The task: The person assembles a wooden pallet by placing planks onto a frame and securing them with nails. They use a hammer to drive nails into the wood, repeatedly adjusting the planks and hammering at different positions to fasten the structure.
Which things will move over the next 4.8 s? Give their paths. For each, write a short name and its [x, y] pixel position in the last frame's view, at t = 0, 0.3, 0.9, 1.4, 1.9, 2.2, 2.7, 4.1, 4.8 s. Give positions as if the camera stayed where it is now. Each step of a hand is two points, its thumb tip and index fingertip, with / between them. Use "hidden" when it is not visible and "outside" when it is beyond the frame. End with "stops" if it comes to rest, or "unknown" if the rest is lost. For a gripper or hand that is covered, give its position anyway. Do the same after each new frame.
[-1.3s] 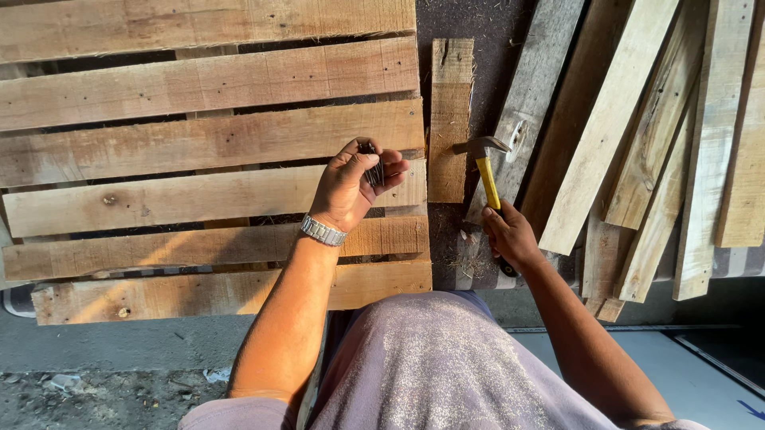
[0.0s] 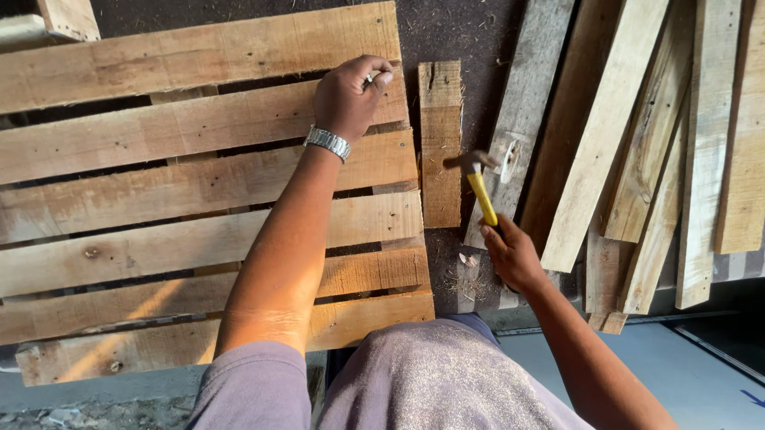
yellow-handled claw hammer: [484, 203] [472, 135] [454, 115] [442, 110] [484, 134] [472, 154] [467, 150] [452, 150] [452, 155]
bunch of metal nails: [369, 79] [374, 84] [374, 85] [373, 85] [360, 87] [336, 98] [347, 100] hidden hidden
long pinkish wooden plank: [197, 124] [197, 124] [197, 124] [197, 124] [197, 124] [219, 122] [222, 121] [213, 123] [204, 123]
left hand: [392, 72]/[387, 70] [391, 78]/[386, 73] [391, 79]/[385, 78] [390, 80]/[381, 80] [391, 96]/[374, 67] [363, 138]/[344, 64] [372, 134]/[355, 72] [374, 134]/[361, 66] [375, 135]/[362, 68]
right hand: [484, 228]/[479, 227] [477, 173]/[480, 156] [452, 145]/[459, 131] [453, 146]/[462, 134] [476, 167]/[478, 166] [473, 176]/[468, 184] [465, 167]/[458, 173] [451, 164]/[442, 173] [452, 171]/[444, 180]

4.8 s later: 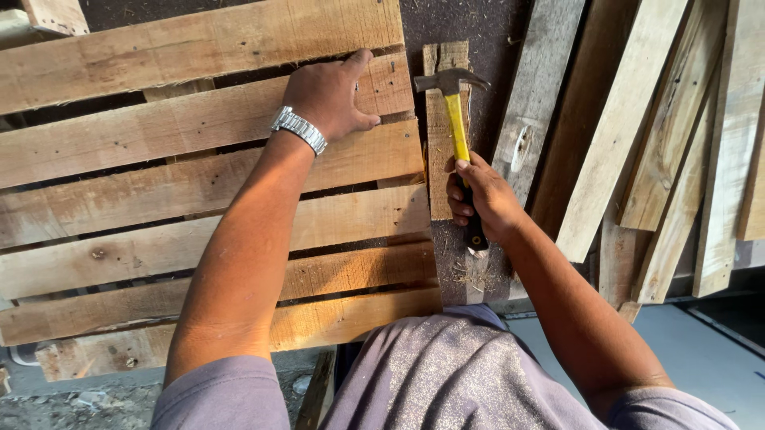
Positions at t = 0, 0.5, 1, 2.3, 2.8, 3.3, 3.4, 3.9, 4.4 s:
yellow-handled claw hammer: [461, 146] [478, 81] [463, 71] [509, 73] [530, 92] [463, 77] [569, 76] [450, 99] [448, 113]
long pinkish wooden plank: [201, 121] [193, 122] [199, 122] [203, 120] [194, 121] [188, 123] [198, 122] [191, 123] [174, 123]
left hand: [379, 126]/[363, 54] [380, 124]/[364, 49] [377, 125]/[361, 56] [376, 124]/[359, 54] [371, 123]/[356, 52] [378, 119]/[363, 49] [378, 122]/[363, 56] [374, 122]/[362, 51] [357, 113]/[340, 55]
right hand: [461, 163]/[452, 172] [482, 132]/[486, 117] [477, 97]/[479, 105] [497, 127]/[500, 119] [477, 122]/[488, 120] [476, 122]/[486, 118] [509, 106]/[507, 105] [467, 128]/[481, 126] [442, 138]/[448, 141]

